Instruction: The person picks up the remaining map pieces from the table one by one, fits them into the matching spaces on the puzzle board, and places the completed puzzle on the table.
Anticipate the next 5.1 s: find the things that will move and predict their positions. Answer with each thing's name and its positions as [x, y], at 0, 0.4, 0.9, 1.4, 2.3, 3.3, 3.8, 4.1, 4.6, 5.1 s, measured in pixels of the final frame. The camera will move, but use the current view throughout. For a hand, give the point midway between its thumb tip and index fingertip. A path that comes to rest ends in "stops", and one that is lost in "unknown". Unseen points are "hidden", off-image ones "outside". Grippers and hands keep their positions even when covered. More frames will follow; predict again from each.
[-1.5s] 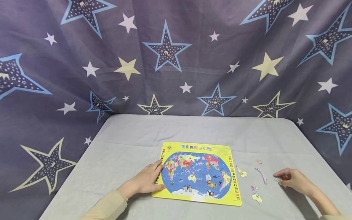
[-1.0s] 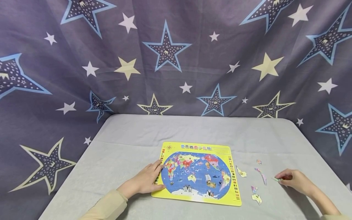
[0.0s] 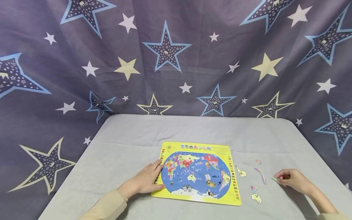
small green map piece: [276, 180] [274, 180] [267, 176] [258, 170] [237, 167] [222, 166] [219, 167] stops
right hand: [271, 180] [271, 180] [264, 174] [254, 170] [232, 165] [219, 166] [216, 166] [215, 167] stops

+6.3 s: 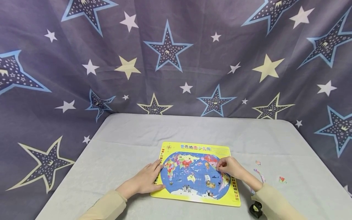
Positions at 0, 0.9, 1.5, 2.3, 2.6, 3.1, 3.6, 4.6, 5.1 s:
right hand: [213, 168] [213, 168] [215, 168] [224, 163] [228, 161] [237, 158] [244, 159] [251, 161] [253, 162]

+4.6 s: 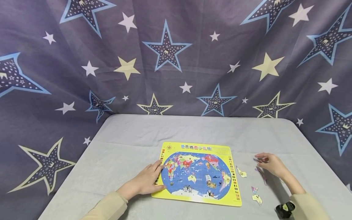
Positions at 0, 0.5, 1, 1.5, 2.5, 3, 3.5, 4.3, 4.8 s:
small pink map piece: [259, 161] [259, 162] [259, 162] [259, 162] [258, 163] [255, 162] [248, 163] [238, 164] [232, 167]
right hand: [252, 161] [254, 162] [254, 161] [254, 162] [252, 162] [250, 161] [243, 161] [233, 163] [228, 166]

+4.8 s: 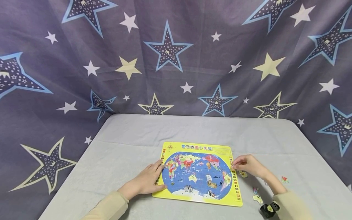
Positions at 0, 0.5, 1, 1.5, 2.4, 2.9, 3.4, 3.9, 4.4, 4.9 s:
small pink map piece: [233, 167] [228, 171] [226, 172] stops
right hand: [229, 166] [224, 169] [222, 171] stops

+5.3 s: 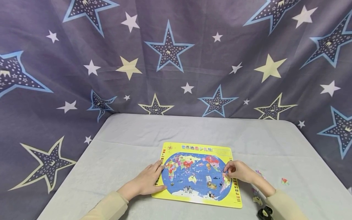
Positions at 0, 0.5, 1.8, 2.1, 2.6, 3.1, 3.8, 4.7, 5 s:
long thin purple map piece: [260, 174] [260, 174] [260, 174] [260, 174] [260, 174] [263, 177] [264, 177] [254, 178] [247, 179]
right hand: [220, 172] [223, 170] [247, 165] [252, 169] [254, 173] [254, 175] [255, 172] [247, 170] [240, 172]

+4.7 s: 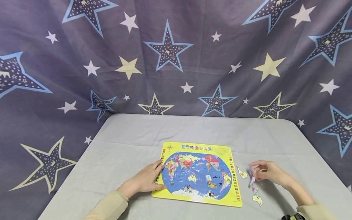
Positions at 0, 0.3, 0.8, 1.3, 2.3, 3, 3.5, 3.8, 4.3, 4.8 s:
long thin purple map piece: [254, 177] [246, 177] [241, 177] [236, 179] [227, 182] [225, 183] stops
right hand: [247, 169] [240, 171] [234, 172] [229, 174] [223, 176] [220, 178] stops

